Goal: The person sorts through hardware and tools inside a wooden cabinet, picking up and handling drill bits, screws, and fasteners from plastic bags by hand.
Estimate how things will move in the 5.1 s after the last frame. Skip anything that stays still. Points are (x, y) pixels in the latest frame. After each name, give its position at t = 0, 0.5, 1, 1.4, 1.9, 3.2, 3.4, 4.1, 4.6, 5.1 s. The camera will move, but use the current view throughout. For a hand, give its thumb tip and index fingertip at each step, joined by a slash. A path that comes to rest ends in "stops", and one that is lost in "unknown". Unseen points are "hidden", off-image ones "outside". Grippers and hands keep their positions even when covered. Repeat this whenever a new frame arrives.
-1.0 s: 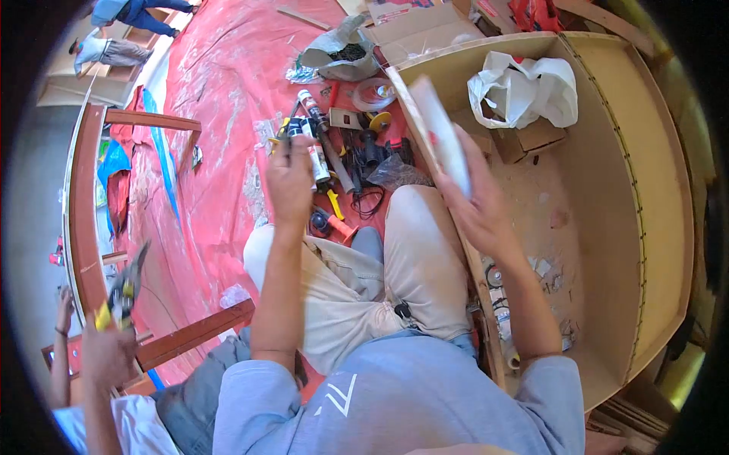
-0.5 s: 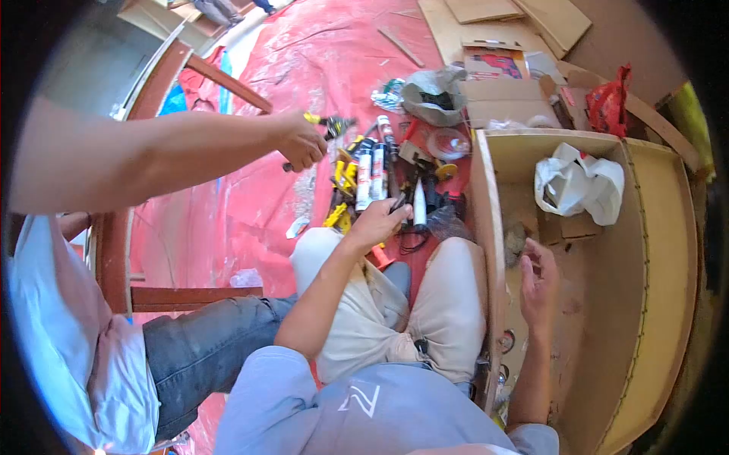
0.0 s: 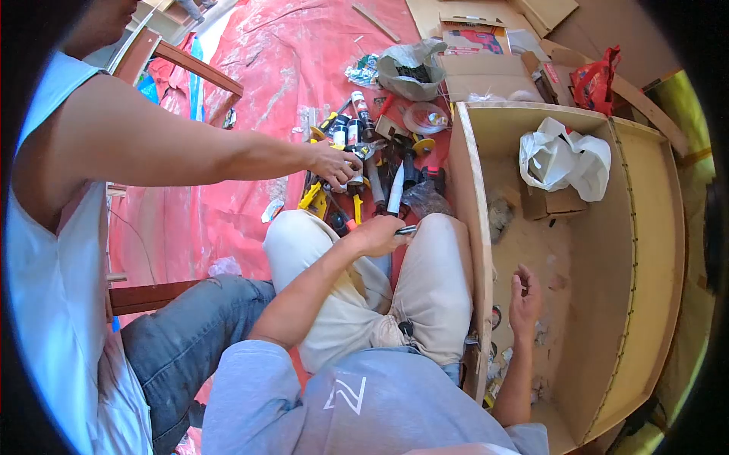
dark metal drill bits: (406, 230) (404, 228) (413, 193) (515, 231) (526, 261) (458, 204) (437, 193) (304, 154) (318, 153) (320, 141)
yellow pack of screwdriver bits: hidden hidden hidden (488, 397) (506, 390) (479, 227) (455, 214) (336, 156) (349, 159) (360, 147)
small clear plastic bag: hidden hidden hidden hidden hidden hidden hidden hidden (499, 225) (528, 254)
left hand: (409, 240)/(399, 238) (407, 237)/(397, 234) (415, 199)/(409, 211) (523, 239)/(516, 233) (529, 267)/(528, 261) (474, 215)/(468, 219) (463, 199)/(455, 201) (318, 152)/(315, 161) (339, 156)/(338, 158) (341, 145)/(341, 143)
right hand: (518, 277)/(521, 269) (509, 272)/(512, 261) (515, 315)/(520, 307) (498, 400)/(509, 393) (521, 394)/(526, 390) (514, 242)/(507, 229) (517, 250)/(512, 230) (490, 231)/(490, 222) (507, 230)/(510, 222) (543, 253)/(539, 252)

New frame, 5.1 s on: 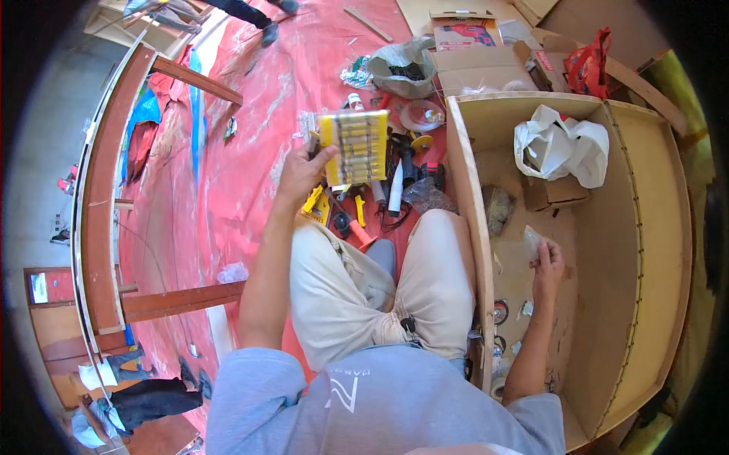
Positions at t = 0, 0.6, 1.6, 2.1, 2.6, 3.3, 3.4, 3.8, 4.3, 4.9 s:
dark metal drill bits: (312, 144) (392, 149) (421, 181) (433, 194) hidden hidden hidden hidden hidden hidden
yellow pack of screwdriver bits: (354, 148) (438, 176) stops
small clear plastic bag: (529, 245) (525, 231) (458, 171) (457, 171) (446, 191) (461, 170) (461, 176) (466, 222) (462, 222) (567, 214)
left hand: (331, 147)/(332, 145) (404, 154)/(396, 168) (437, 181)/(429, 183) (425, 209)/(417, 206) (429, 185)/(427, 177) (452, 199)/(461, 171) (457, 208)/(464, 184) (459, 203)/(463, 202) (449, 212)/(451, 209) (537, 141)/(540, 142)
right hand: (544, 243)/(540, 242) (549, 236)/(548, 231) (466, 191)/(467, 188) (454, 188)/(460, 192) (444, 187)/(440, 197) (468, 173)/(456, 181) (463, 180)/(453, 186) (483, 217)/(485, 210) (470, 224)/(478, 221) (593, 232)/(585, 216)

